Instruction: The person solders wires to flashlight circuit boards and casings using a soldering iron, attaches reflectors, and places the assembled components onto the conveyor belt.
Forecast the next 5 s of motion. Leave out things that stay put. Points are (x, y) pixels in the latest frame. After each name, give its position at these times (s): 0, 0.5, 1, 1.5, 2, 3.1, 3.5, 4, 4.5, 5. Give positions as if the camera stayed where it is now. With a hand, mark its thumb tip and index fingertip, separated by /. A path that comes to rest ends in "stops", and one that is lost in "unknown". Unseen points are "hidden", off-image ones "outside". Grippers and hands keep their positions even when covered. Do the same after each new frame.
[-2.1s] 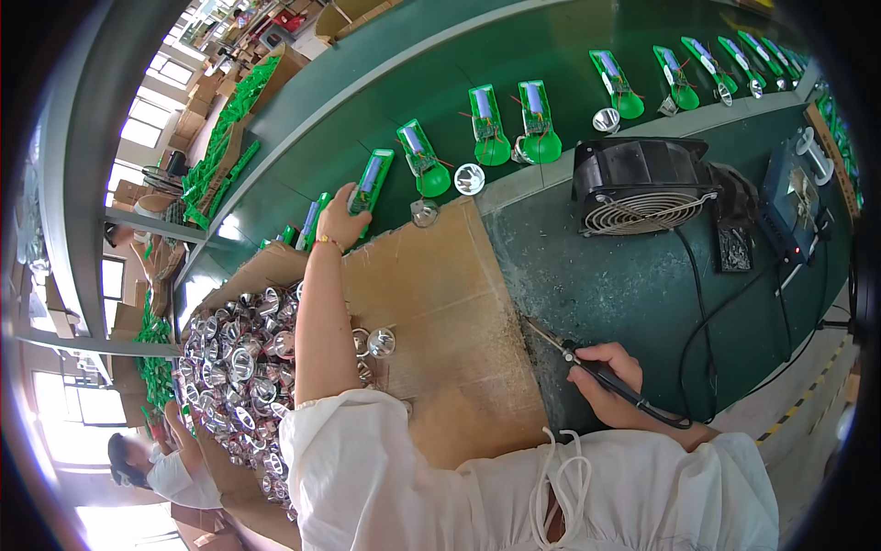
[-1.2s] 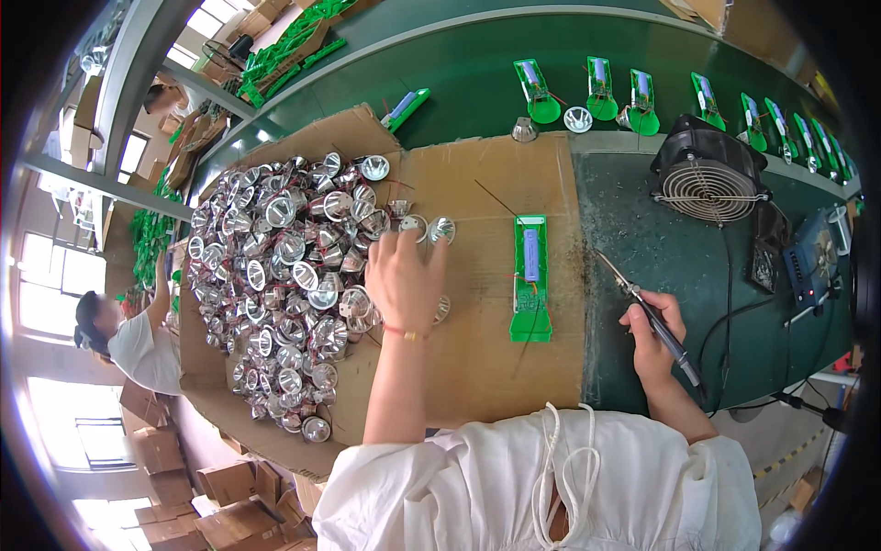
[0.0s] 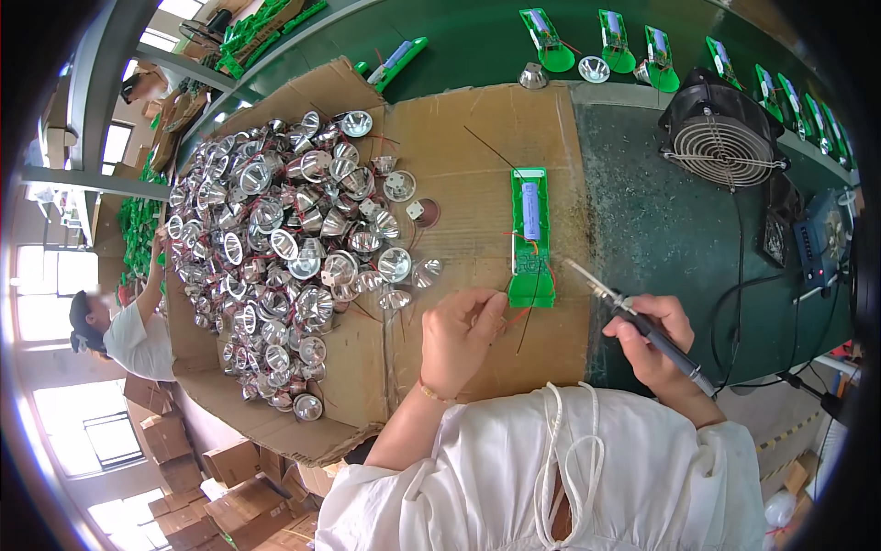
soldering iron: (647, 328) (636, 320) (634, 312) (651, 316) (646, 320) (646, 321) (633, 321) (661, 318) (674, 305) (666, 301)
green flashlight casing with battery: (530, 236) (530, 236) (530, 236) (530, 236) (530, 236) (530, 236) (530, 236) (530, 236) (533, 228) (557, 36)
silver reflector with wires: hidden hidden hidden hidden hidden hidden (506, 329) (504, 329) (512, 325) (522, 74)
left hand: (502, 299)/(498, 295) (517, 283)/(510, 288) (517, 276)/(510, 284) (517, 276)/(508, 283) (524, 281)/(516, 281) (524, 277)/(516, 280) (525, 280)/(518, 281) (524, 277)/(514, 282) (517, 278)/(509, 281) (412, 179)/(385, 183)
right hand: (620, 325)/(633, 303) (606, 315)/(613, 301) (602, 298)/(609, 292) (627, 303)/(632, 292) (620, 308)/(625, 298) (621, 308)/(625, 298) (607, 313)/(614, 306) (638, 304)/(643, 294) (652, 286)/(654, 282) (642, 284)/(644, 281)

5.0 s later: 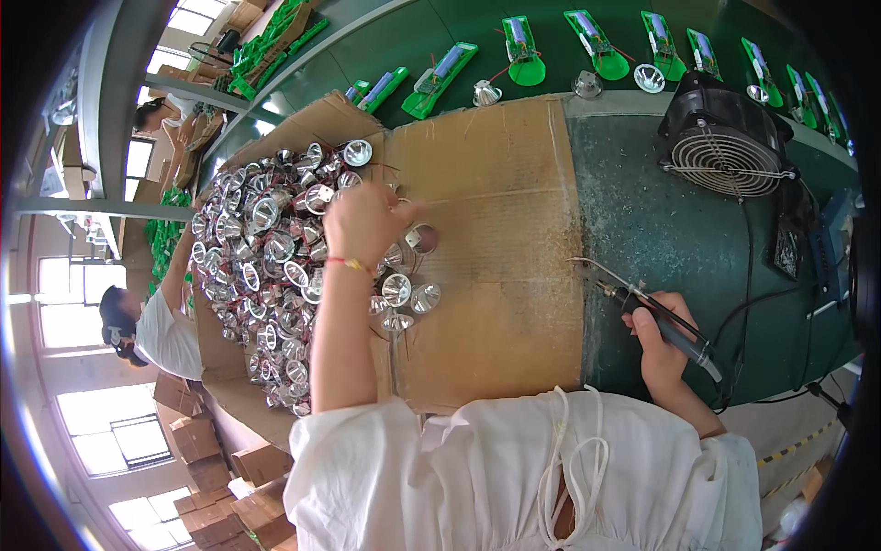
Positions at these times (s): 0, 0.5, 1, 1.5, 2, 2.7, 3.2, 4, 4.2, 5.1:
soldering iron: (663, 324) (673, 310) (677, 305) (680, 303) (683, 306) (663, 298) (660, 296) (646, 323) (646, 323) (672, 323)
green flashlight casing with battery: (439, 79) (439, 79) (439, 79) (439, 79) (439, 79) (439, 79) (439, 79) (485, 66) (488, 67) (523, 265)
silver reflector with wires: (421, 238) (440, 211) (448, 220) (458, 278) (477, 304) (424, 163) hidden hidden hidden hidden
left hand: (413, 206)/(388, 210) (436, 223)/(423, 205) (423, 221)/(449, 209) (441, 289)/(446, 256) (467, 299)/(464, 264) (407, 184)/(399, 138) unknown
right hand: (638, 307)/(642, 303) (647, 290)/(649, 285) (650, 281)/(654, 277) (651, 279)/(653, 274) (651, 278)/(652, 275) (632, 276)/(634, 281) (626, 273)/(629, 274) (609, 293)/(614, 289) (614, 297)/(618, 292) (652, 303)/(655, 295)

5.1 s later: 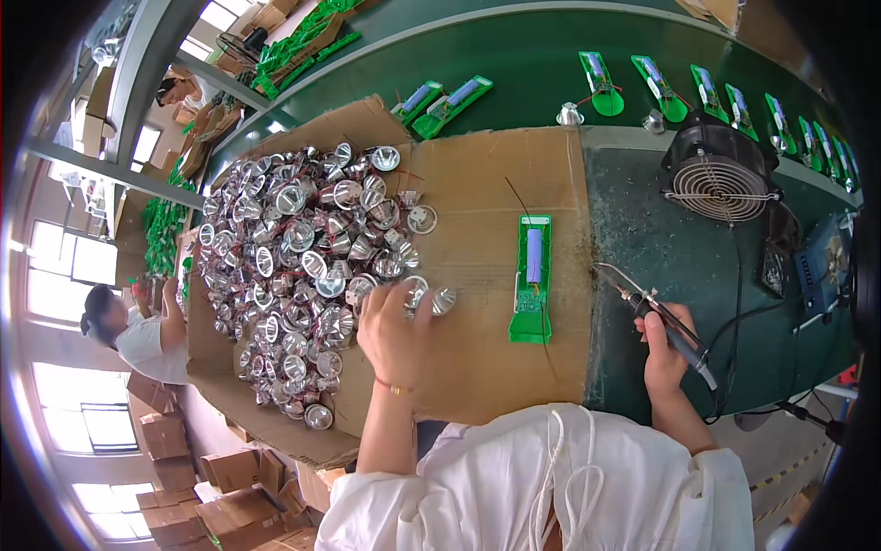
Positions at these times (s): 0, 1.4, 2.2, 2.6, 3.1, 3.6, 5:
soldering iron: (669, 332) (629, 356) (650, 363) (638, 360) (620, 348) (643, 347) (684, 332)
green flashlight casing with battery: (453, 106) (453, 106) (453, 106) (453, 106) (453, 106) (453, 106) (541, 255)
silver reflector with wires: (413, 291) hidden hidden (498, 352) (488, 356) (490, 356) (567, 128)
left hand: (424, 294)/(411, 290) (522, 319)/(514, 323) (497, 328)/(492, 326) (504, 317)/(502, 316) (515, 316)/(507, 320) (514, 314)/(506, 320) (554, 293)/(515, 251)
right hand: (651, 313)/(653, 307) (605, 347)/(614, 339) (624, 349)/(632, 341) (610, 349)/(618, 339) (589, 338)/(598, 331) (617, 333)/(624, 326) (663, 310)/(666, 305)

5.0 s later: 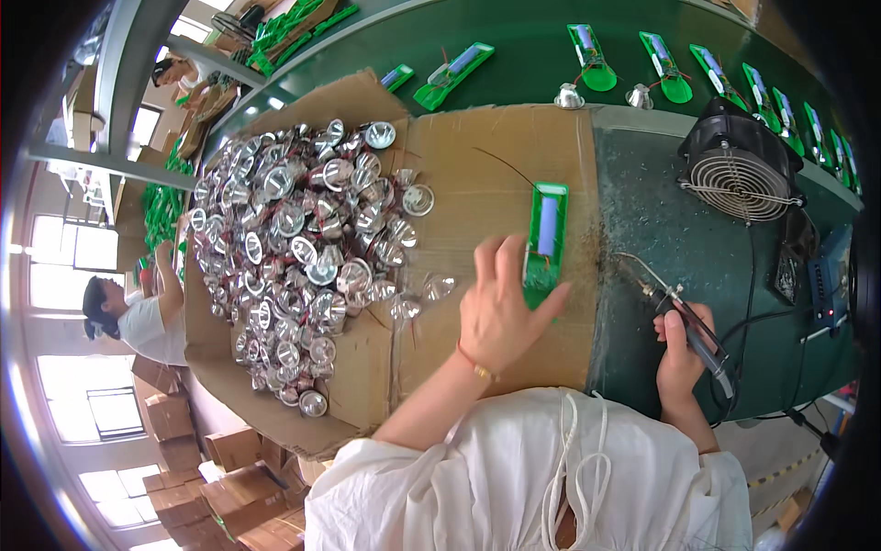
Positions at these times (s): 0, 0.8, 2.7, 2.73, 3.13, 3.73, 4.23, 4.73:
soldering iron: (691, 335) (674, 348) (643, 359) (643, 359) (637, 353) (633, 351) (647, 353) (638, 357)
silver reflector with wires: (438, 287) (425, 270) hidden hidden hidden (495, 318) (496, 318) (503, 325)
left hand: (558, 285)/(518, 238) (492, 281)/(475, 271) (520, 294)/(512, 300) (521, 294)/(512, 300) (519, 295)/(511, 303) (519, 297)/(509, 303) (516, 298)/(507, 301) (530, 308)/(520, 308)
right hand: (672, 310)/(674, 304) (655, 326)/(659, 319) (617, 344)/(627, 335) (616, 344)/(626, 334) (607, 340)/(617, 330) (604, 337)/(615, 329) (621, 338)/(629, 328) (610, 342)/(620, 336)

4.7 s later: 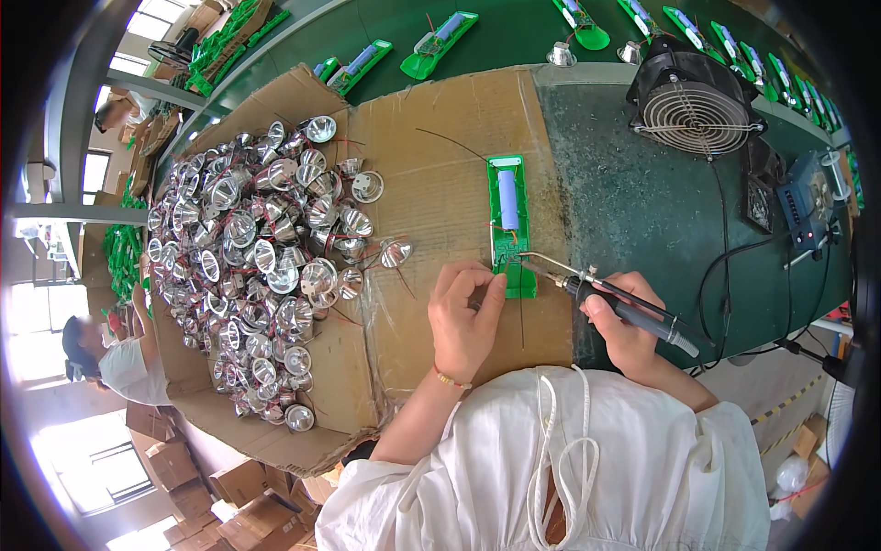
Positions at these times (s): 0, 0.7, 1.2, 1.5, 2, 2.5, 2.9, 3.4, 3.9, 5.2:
soldering iron: (624, 307) (639, 300) (660, 282) (658, 285) (662, 273) (654, 294) (638, 310) (623, 308) (618, 306) (640, 305)
green flashlight casing with battery: (509, 225) (509, 225) (534, 47) (566, 24) stops
green flashlight casing with battery: (439, 44) (439, 44) (439, 44) (469, 26) (499, 229) stops
silver reflector with wires: (476, 296) (476, 291) (544, 94) (548, 52) stops
silver reflector with wires: (395, 253) (395, 253) (395, 253) (395, 253) (395, 253) (433, 281) (462, 303) (464, 301) (470, 294) (467, 304)
left hand: (501, 276)/(491, 278) (498, 276)/(489, 277) (504, 78)/(493, 82) (446, 67)/(426, 61) (412, 261)/(387, 245) (430, 275)/(424, 273) (483, 282)/(476, 289) (486, 275)/(479, 283) (491, 274)/(482, 282) (486, 280)/(480, 273)
right hand: (592, 297)/(601, 289) (607, 289)/(613, 279) (627, 264)/(634, 259) (619, 269)/(629, 263) (634, 253)/(637, 248) (625, 279)/(631, 270) (603, 304)/(611, 292) (591, 300)/(600, 289) (582, 296)/(591, 287) (609, 289)/(614, 282)

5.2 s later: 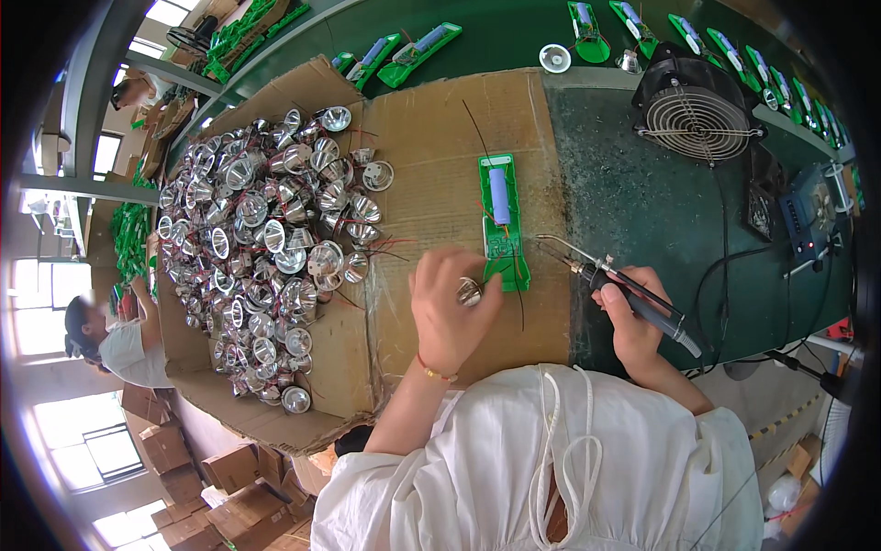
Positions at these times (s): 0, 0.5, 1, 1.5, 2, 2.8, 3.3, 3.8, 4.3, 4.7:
soldering iron: (637, 302) (624, 303) (615, 293) (635, 290) (660, 286) (665, 272) (664, 275) (629, 307) (625, 305) (634, 305)
green flashlight casing with battery: (501, 222) (501, 222) (501, 222) (501, 222) (517, 62) (540, 24) stops
green flashlight casing with battery: (418, 54) (418, 54) (418, 54) (418, 54) (418, 54) (485, 143) (509, 220) stops
silver reflector with wires: (468, 291) (467, 288) (467, 281) (464, 279) (521, 118) (522, 58) stops
silver reflector with wires: (336, 118) (336, 118) (336, 118) (336, 118) (336, 118) (336, 118) (336, 118) (471, 308) (492, 316) (493, 317)
left hand: (487, 271)/(481, 263) (486, 271)/(479, 274) (490, 265)/(483, 271) (488, 266)/(481, 271) (497, 90)/(483, 92) (515, 210)/(477, 192) (357, 143)/(351, 151) (475, 259)/(475, 259) (502, 265)/(497, 266) (503, 264)/(497, 267)
right hand: (607, 285)/(613, 279) (594, 293)/(602, 282) (577, 281)/(586, 275) (605, 273)/(611, 267) (626, 264)/(633, 260) (636, 252)/(639, 250) (637, 252)/(639, 248) (596, 296)/(606, 280) (588, 297)/(599, 285) (601, 292)/(610, 282)

